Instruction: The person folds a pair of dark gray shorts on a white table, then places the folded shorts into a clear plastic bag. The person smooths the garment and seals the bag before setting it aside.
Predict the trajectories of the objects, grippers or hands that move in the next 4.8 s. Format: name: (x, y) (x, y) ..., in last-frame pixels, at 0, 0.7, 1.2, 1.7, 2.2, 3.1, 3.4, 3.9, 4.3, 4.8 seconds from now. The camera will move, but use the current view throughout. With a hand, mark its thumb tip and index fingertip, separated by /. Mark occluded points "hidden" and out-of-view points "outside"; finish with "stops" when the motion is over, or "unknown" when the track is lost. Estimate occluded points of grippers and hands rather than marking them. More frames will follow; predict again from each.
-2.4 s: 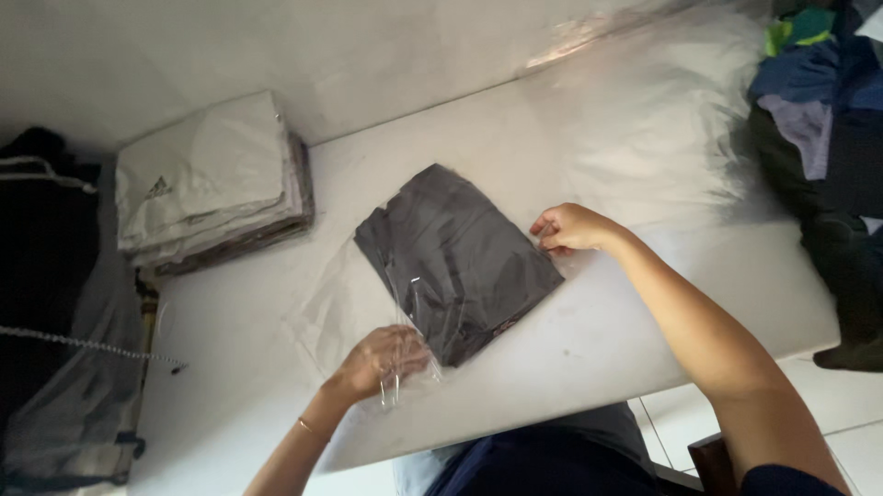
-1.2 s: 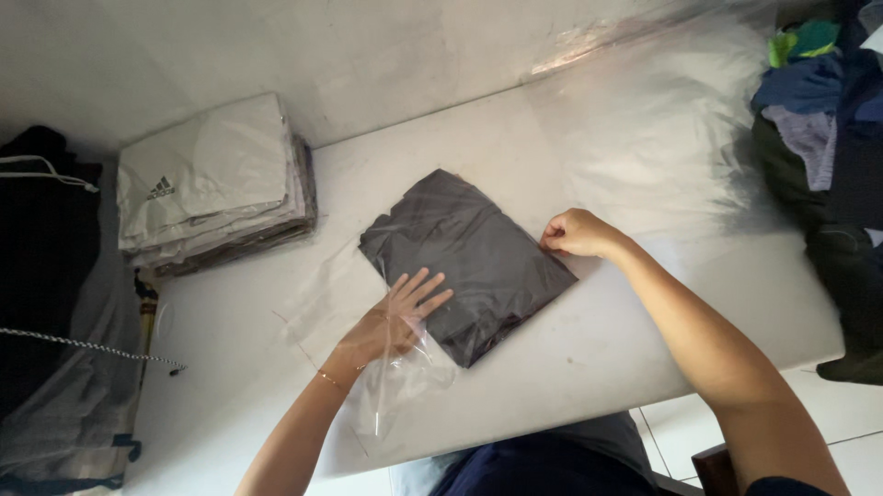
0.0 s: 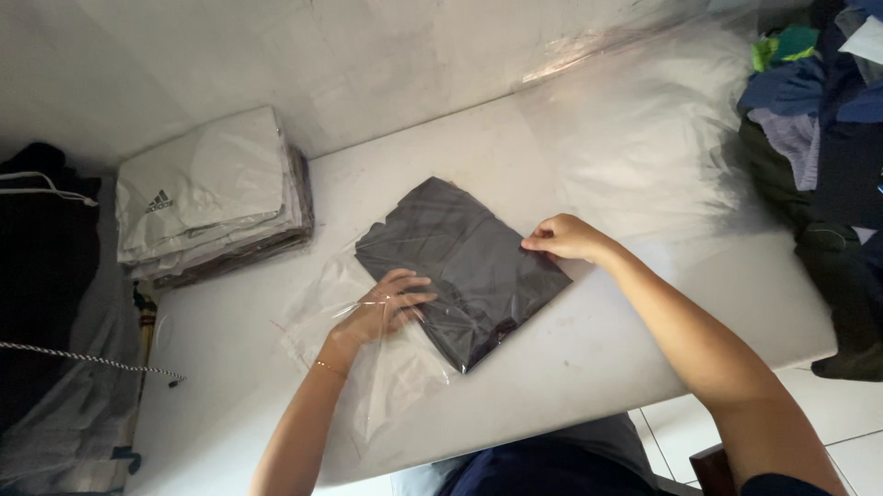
folded dark gray shorts: (462, 270) (486, 263) (481, 259) (446, 254) (454, 266) (447, 267) (450, 268) (446, 274) (447, 272) (455, 267)
clear plastic bag: (425, 300) (453, 296) (445, 300) (454, 308) (471, 312) (469, 316) (475, 318) (471, 323) (466, 322) (474, 317)
left hand: (421, 318)/(435, 299) (395, 368)/(403, 333) (328, 271)/(315, 263) (349, 391)/(349, 392) (425, 300)/(416, 271) (438, 247)/(420, 241) (466, 250)/(448, 225) (440, 288)/(432, 259) (414, 317)/(408, 283) (388, 291)/(354, 277)
right hand: (523, 246)/(532, 247) (539, 240)/(550, 227) (510, 239)/(542, 203) (533, 232)/(537, 191) (522, 274)/(508, 249) (476, 273)/(473, 240) (477, 274)/(475, 240) (475, 276)/(473, 241) (503, 252)/(487, 227) (526, 237)/(541, 228)

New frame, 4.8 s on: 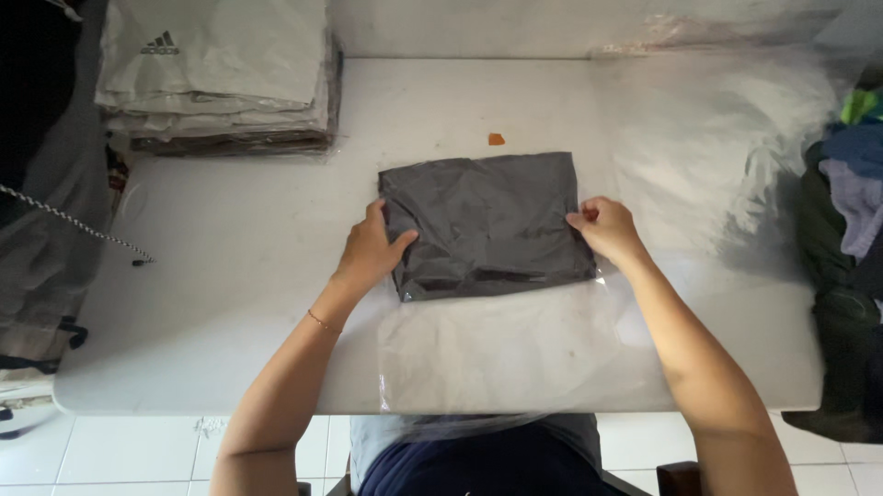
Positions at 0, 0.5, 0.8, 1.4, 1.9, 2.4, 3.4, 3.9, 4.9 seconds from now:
folded dark gray shorts: (486, 226) (501, 209) (500, 212) (508, 211) (510, 212) (516, 261) (518, 299) (527, 301) (518, 303)
clear plastic bag: (490, 282) (509, 272) (508, 274) (510, 271) (512, 272) (517, 251) (519, 276) (528, 274) (532, 281)
left hand: (415, 231)/(378, 204) (444, 273)/(450, 254) (429, 289)/(439, 261) (404, 291)/(409, 289) (413, 294)/(419, 290) (378, 177)/(389, 182) (422, 324)/(398, 298) (430, 301)/(405, 299) (451, 294)/(440, 270)
right hand: (565, 216)/(580, 212) (544, 235)/(544, 196) (550, 241)/(555, 210) (622, 269)/(606, 274) (610, 279)/(601, 271) (684, 187)/(673, 193) (609, 192)/(601, 209) (470, 296)/(455, 292) (514, 257)/(515, 223)

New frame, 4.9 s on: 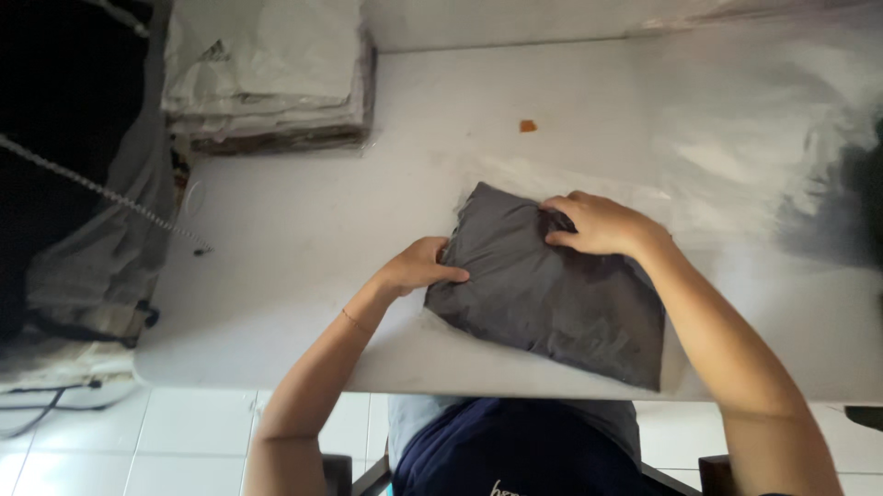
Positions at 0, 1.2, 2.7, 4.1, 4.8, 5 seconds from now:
folded dark gray shorts: (549, 287) (559, 306) (561, 300) (521, 281) stops
clear plastic bag: (563, 265) (581, 296) (588, 290) (560, 270) (550, 272) (550, 274)
left hand: (481, 276)/(471, 255) (497, 207)/(480, 204) (471, 206)/(447, 199) (434, 196)/(431, 190) (444, 206)/(439, 199) (446, 209)/(441, 203)
right hand: (544, 241)/(546, 208) (541, 203)/(547, 190) (647, 188)/(645, 188) (640, 170)/(640, 163) (593, 190)/(596, 177) (546, 239)/(544, 215)

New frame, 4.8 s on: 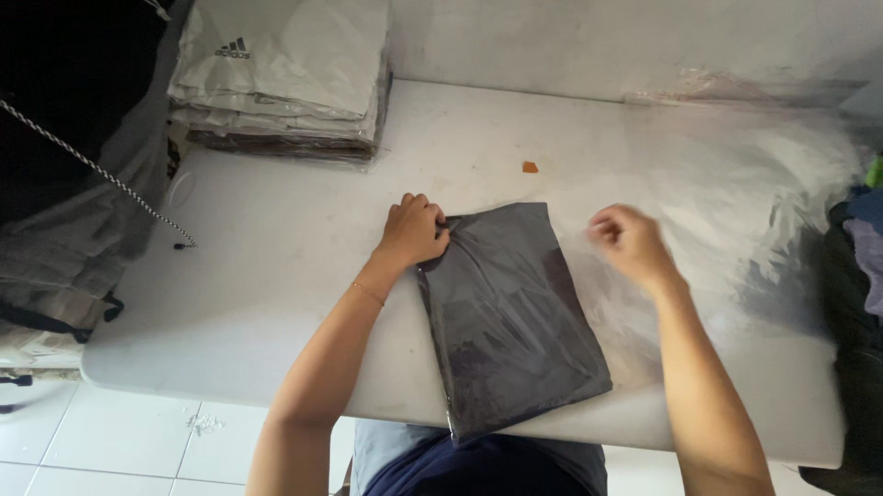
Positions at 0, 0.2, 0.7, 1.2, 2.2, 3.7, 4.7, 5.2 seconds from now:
folded dark gray shorts: (510, 317) (512, 318) (516, 326) (522, 334) stops
clear plastic bag: (541, 309) (543, 310) (544, 314) (550, 319) (550, 320) (537, 329) stops
left hand: (445, 232)/(440, 225) (446, 235)/(441, 228) (448, 230)/(444, 239) (456, 254)/(451, 245) (462, 249)/(454, 248) (448, 258)/(434, 245) (450, 255)/(437, 235) (454, 255)/(438, 239)
right hand: (591, 235)/(594, 223) (544, 276)/(544, 253) (541, 284)/(543, 258) (541, 287)/(544, 259) (544, 287)/(546, 260) (464, 246)/(465, 236) (483, 245)/(473, 218) (477, 239)/(466, 218)

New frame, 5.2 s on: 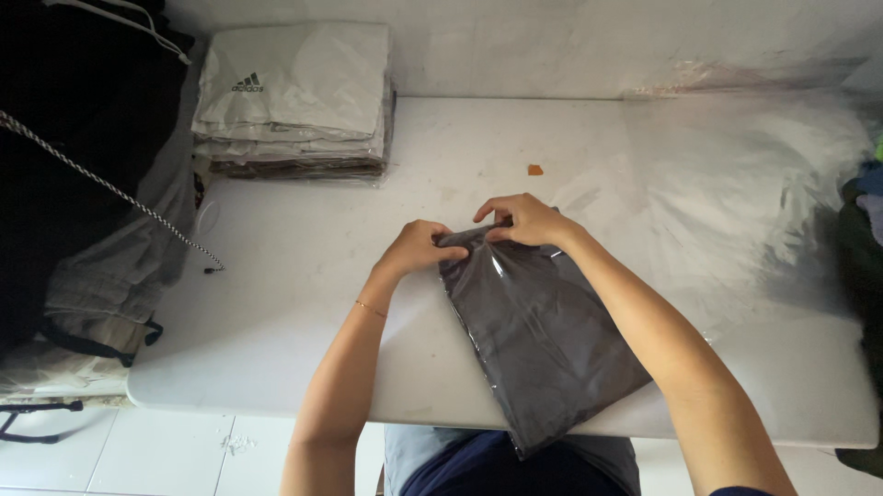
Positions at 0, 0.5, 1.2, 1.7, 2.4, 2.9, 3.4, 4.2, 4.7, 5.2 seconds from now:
folded dark gray shorts: (541, 333) (536, 325) (523, 320) (512, 320) (513, 329) (508, 325) (589, 204) (560, 256) (557, 255) (549, 250)
clear plastic bag: (560, 321) (558, 314) (555, 313) (553, 305) (542, 303) (523, 292) (595, 184) (559, 310) (558, 305) (550, 267)
left hand: (470, 259)/(454, 245) (458, 250)/(450, 233) (452, 234)/(446, 214) (432, 248)/(419, 231) (519, 219)/(508, 208) (473, 217)/(466, 211) (475, 224)/(463, 200) (469, 345)/(483, 332) (460, 341)/(475, 336) (449, 277)/(466, 269)
right hand: (490, 241)/(479, 223) (499, 218)/(506, 215) (537, 208)/(540, 207) (622, 232)/(625, 202) (637, 333)/(637, 338) (619, 294)/(622, 291) (711, 232)/(723, 237) (660, 361)/(664, 348) (666, 343)/(656, 340) (659, 287)/(647, 280)

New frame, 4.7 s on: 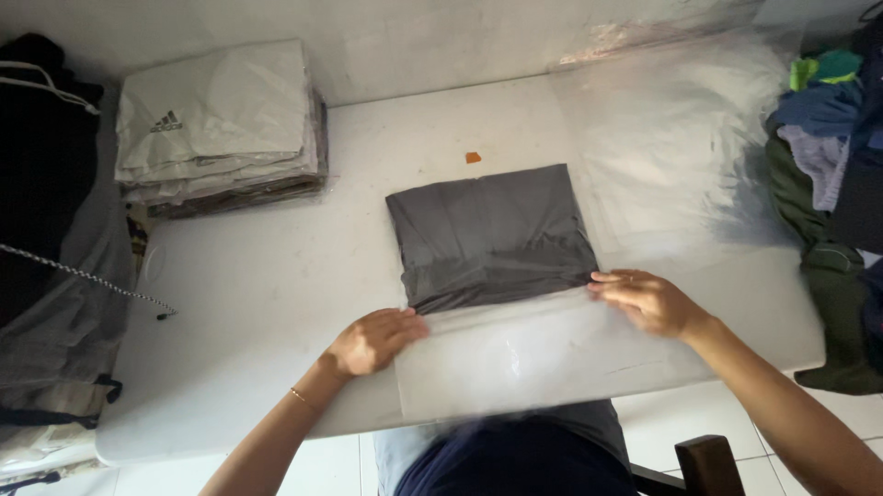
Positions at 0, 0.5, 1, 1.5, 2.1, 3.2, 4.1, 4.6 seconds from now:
clear plastic bag: (499, 287) (489, 251) (490, 237) (488, 235) (490, 240) (495, 235) (483, 236) (483, 237)
left hand: (408, 340)/(424, 332) (394, 278)/(410, 268) (402, 246)/(405, 242) (393, 245)/(397, 245) (389, 243)/(391, 251) (482, 244)/(471, 212) stops
right hand: (608, 304)/(599, 303) (593, 251)/(583, 246) (579, 202)/(575, 207) (584, 194)/(581, 191) (574, 197)/(579, 192) (560, 199)/(563, 183) (510, 244)/(507, 210) (509, 243)/(508, 212)

